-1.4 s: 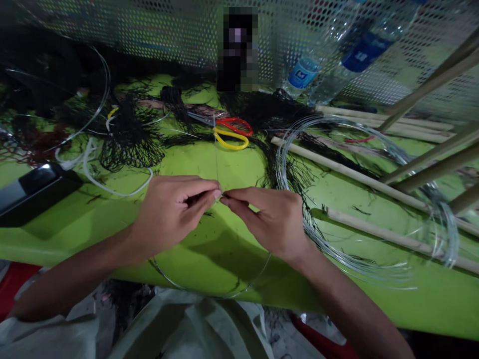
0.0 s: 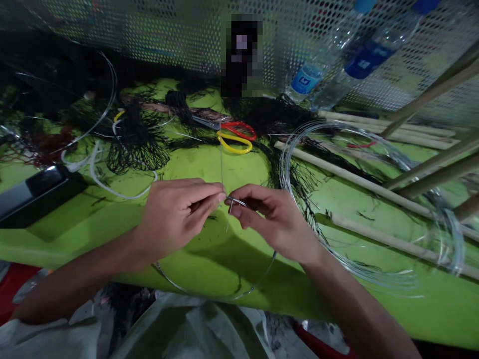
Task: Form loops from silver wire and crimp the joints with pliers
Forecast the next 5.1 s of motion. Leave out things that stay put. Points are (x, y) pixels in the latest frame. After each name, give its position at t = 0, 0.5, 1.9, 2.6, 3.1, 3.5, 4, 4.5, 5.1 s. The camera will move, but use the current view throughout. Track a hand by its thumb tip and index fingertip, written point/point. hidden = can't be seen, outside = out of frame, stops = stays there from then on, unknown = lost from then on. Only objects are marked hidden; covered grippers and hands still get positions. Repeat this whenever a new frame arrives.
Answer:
large silver wire loop: (215, 249) (216, 249) (211, 249) (212, 250) (212, 252) (213, 263) (227, 277) (222, 268) (220, 269)
left hand: (224, 195)/(224, 202) (223, 196)/(224, 202) (225, 189)/(220, 192) (224, 186)/(219, 189) (226, 193)/(222, 193) (229, 197)/(227, 198) (234, 210)/(224, 215) (230, 206)/(224, 211) (230, 208)/(224, 212)
right hand: (227, 209)/(227, 211) (237, 199)/(231, 203) (231, 201)/(226, 196) (230, 191)/(233, 182) (230, 194)/(227, 203) (232, 207)/(227, 200) (233, 210)/(238, 223) (241, 215)/(236, 206) (235, 215)/(230, 222)

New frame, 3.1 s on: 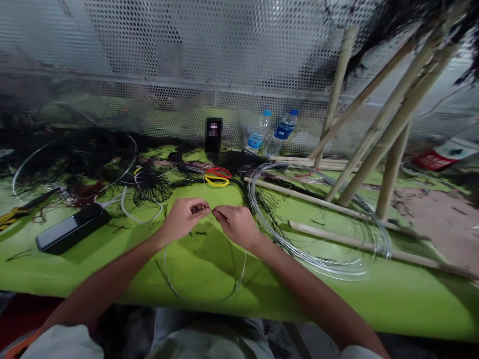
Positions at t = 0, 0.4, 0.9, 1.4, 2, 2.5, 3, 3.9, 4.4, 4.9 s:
large silver wire loop: (205, 256) (207, 266) (215, 264) (212, 258) (210, 258) (209, 260) (207, 262) (213, 257) (207, 258) (215, 263)
small silver wire ring: hidden hidden hidden hidden hidden hidden (268, 181) (187, 137) (89, 179) (89, 179)
left hand: (211, 210)/(209, 212) (213, 213)/(213, 217) (216, 218)/(211, 225) (213, 215)/(210, 221) (213, 216)/(210, 221) (214, 219)/(211, 225) (209, 209)/(209, 211) (214, 209)/(213, 205) (210, 210)/(209, 205) (215, 217)/(214, 222)
right hand: (214, 211)/(214, 220) (216, 221)/(213, 217) (214, 216)/(220, 228) (220, 221)/(217, 216) (216, 221)/(214, 227) (213, 220)/(215, 231) (271, 183)/(269, 181) (175, 133)/(176, 132) (165, 191)/(159, 186) (228, 222)/(227, 220)

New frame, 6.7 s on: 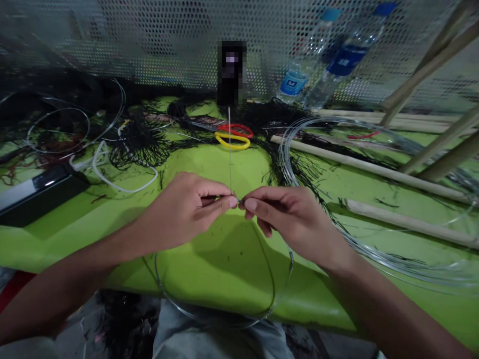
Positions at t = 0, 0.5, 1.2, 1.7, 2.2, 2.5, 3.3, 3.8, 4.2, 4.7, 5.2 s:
large silver wire loop: (224, 264) (225, 260) (224, 263) (232, 260) (237, 265) (240, 266) (250, 293) (261, 279) (269, 161) (265, 155) (268, 163)
left hand: (235, 199)/(224, 216) (235, 196)/(221, 214) (234, 196)/(220, 212) (230, 190)/(231, 196) (232, 194)/(236, 198) (236, 191)/(246, 192) (244, 218)/(228, 216) (248, 214)/(234, 208) (288, 77)/(266, 79) (275, 123)/(260, 135) (286, 109)/(315, 71)
right hand: (242, 202)/(241, 215) (248, 210)/(244, 203) (235, 193)/(240, 211) (245, 196)/(243, 207) (243, 194)/(240, 205) (245, 189)/(242, 201) (251, 208)/(248, 228) (278, 200)/(267, 216) unknown

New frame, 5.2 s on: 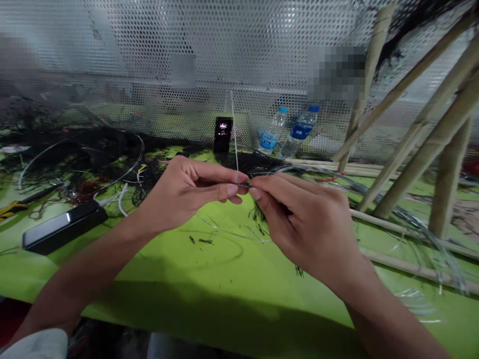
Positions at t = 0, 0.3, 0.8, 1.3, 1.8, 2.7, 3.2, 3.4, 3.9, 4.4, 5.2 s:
large silver wire loop: (236, 212) (232, 213) (221, 213) (224, 211) (227, 206) (221, 206) (222, 215) (227, 222) (232, 220) (244, 223) (225, 212)
left hand: (242, 189)/(249, 178) (239, 189)/(247, 177) (236, 194)/(222, 203) (221, 193)/(220, 198) (235, 186)/(241, 182) (230, 185)/(225, 191) (229, 206)/(220, 197) (222, 194)/(218, 196) (237, 186)/(245, 195) (242, 181)/(245, 176) (234, 188)/(227, 199)
right hand: (258, 190)/(250, 200) (251, 184)/(245, 195) (247, 197)/(242, 204) (250, 197)/(241, 204) (255, 188)/(243, 190) (250, 194)/(239, 201) (243, 202)/(236, 209) (244, 197)/(238, 206) (257, 189)/(248, 198) (261, 186)/(252, 196) (253, 197)/(247, 204)

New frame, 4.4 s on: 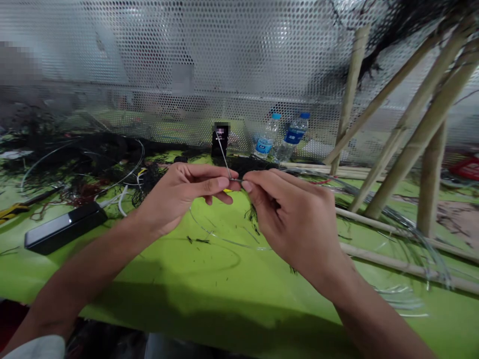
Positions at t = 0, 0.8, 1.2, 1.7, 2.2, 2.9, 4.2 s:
large silver wire loop: (236, 216) (218, 206) (218, 212) (220, 211) (224, 210) (234, 216) (229, 213)
left hand: (234, 179)/(236, 174) (226, 184)/(220, 196) (224, 204)/(214, 200) (220, 190)/(213, 194) (233, 184)/(226, 202) (231, 180)/(237, 178) (221, 191)/(223, 194)
right hand: (251, 183)/(244, 193) (243, 193)/(239, 200) (238, 200)/(236, 207) (239, 193)/(235, 201) (241, 189)/(240, 195) (246, 185)/(244, 196) (244, 190)/(243, 203)

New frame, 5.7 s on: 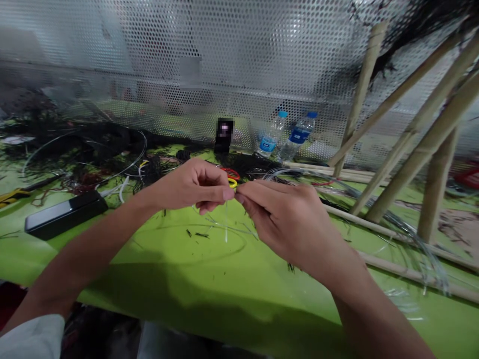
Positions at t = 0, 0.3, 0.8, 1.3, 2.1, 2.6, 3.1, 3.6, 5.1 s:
large silver wire loop: (228, 213) (228, 213) (234, 216) (237, 216) (230, 212) (234, 211) stops
left hand: (243, 201)/(217, 205) (227, 198)/(214, 204) (238, 180)/(240, 194) (224, 191)/(236, 190) (244, 184)/(216, 198) (225, 181)/(220, 191) (232, 178)/(239, 173) (231, 178)/(233, 178) (234, 176)/(239, 172)
right hand: (247, 197)/(249, 214) (244, 196)/(252, 217) (248, 189)/(246, 206) (244, 192)/(252, 212) (249, 184)/(240, 193) (246, 184)/(259, 206) (251, 181)/(252, 198) stops

